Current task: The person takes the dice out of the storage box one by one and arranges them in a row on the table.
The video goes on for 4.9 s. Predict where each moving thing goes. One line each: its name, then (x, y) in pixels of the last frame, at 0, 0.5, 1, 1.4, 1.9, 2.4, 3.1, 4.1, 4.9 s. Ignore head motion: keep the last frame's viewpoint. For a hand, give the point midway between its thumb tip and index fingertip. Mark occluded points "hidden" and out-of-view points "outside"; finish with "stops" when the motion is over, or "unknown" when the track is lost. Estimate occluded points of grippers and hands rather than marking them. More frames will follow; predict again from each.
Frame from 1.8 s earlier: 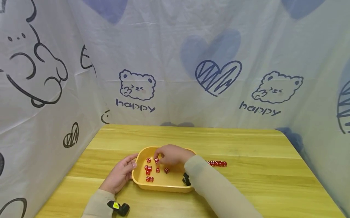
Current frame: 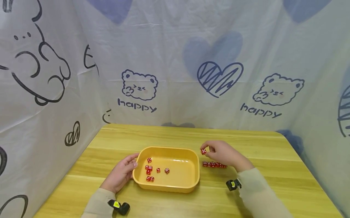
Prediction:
red die with white pips: (203, 151) (217, 155) (225, 158) (229, 161) (230, 163) (229, 164) (229, 165) hidden hidden
right hand: (200, 149) (213, 153) (220, 156) (223, 157) (224, 160) (223, 162) (223, 162) (220, 158) (208, 157)

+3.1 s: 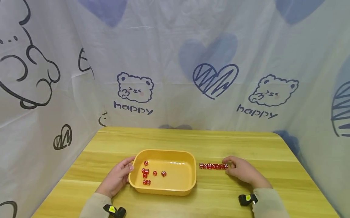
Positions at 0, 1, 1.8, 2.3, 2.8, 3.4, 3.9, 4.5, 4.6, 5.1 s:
right hand: (220, 163) (217, 159) (205, 159) (194, 159) (179, 160) (165, 163) (163, 167) (164, 171) stops

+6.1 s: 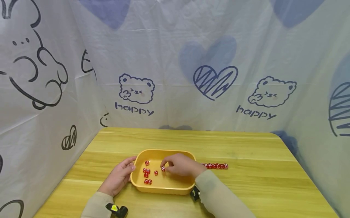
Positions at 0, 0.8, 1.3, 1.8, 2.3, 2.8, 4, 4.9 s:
red die with white pips: (163, 169) (176, 157) (188, 155) (201, 155) (216, 157) (227, 161) (230, 166) (230, 167)
right hand: (163, 166) (174, 154) (185, 153) (198, 153) (212, 155) (222, 158) (225, 163) (224, 163)

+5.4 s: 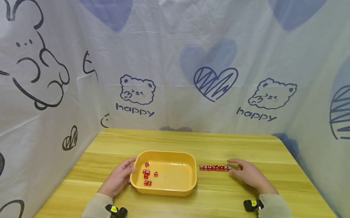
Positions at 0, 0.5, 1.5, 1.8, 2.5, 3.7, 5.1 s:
right hand: (223, 163) (219, 161) (199, 161) (194, 161) (176, 161) (151, 177) (151, 180)

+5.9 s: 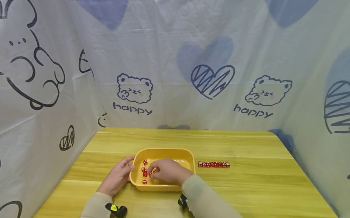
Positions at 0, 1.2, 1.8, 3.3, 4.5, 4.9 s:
small red die with white pips: (150, 176) (173, 161) (192, 157) (230, 160) (231, 164) (231, 165)
right hand: (150, 173) (171, 159) (188, 155) (224, 157) (225, 162) (225, 162)

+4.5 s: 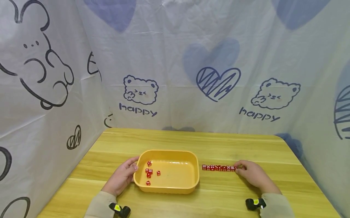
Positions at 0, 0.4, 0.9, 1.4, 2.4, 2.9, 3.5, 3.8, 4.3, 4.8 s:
right hand: (230, 166) (230, 165) (229, 165) (226, 163) (208, 162) (195, 162) (179, 162) (172, 164) (162, 167) (158, 170)

